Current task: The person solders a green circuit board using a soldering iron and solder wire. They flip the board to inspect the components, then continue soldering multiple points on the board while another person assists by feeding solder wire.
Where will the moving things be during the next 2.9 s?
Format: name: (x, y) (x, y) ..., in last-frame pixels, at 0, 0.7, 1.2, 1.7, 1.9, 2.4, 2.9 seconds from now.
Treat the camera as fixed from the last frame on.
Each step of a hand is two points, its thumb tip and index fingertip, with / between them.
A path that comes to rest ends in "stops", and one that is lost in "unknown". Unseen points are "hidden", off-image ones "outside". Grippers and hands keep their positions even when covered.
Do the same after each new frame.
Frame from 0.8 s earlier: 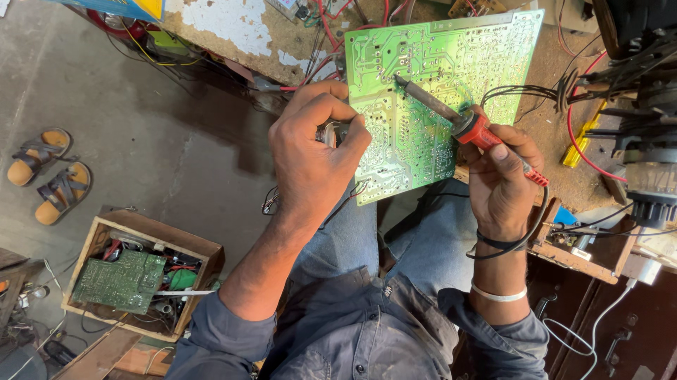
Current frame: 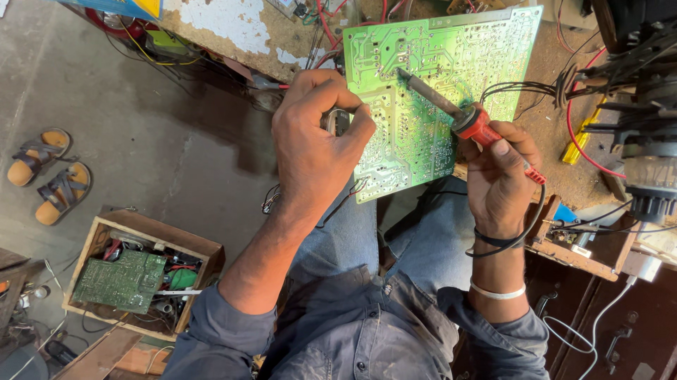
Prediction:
left hand: (365, 113)/(354, 108) (367, 111)/(354, 105) (369, 109)/(358, 107) (373, 107)/(360, 105) (373, 102)/(361, 99) (378, 95)/(362, 94) (378, 96)/(362, 94)

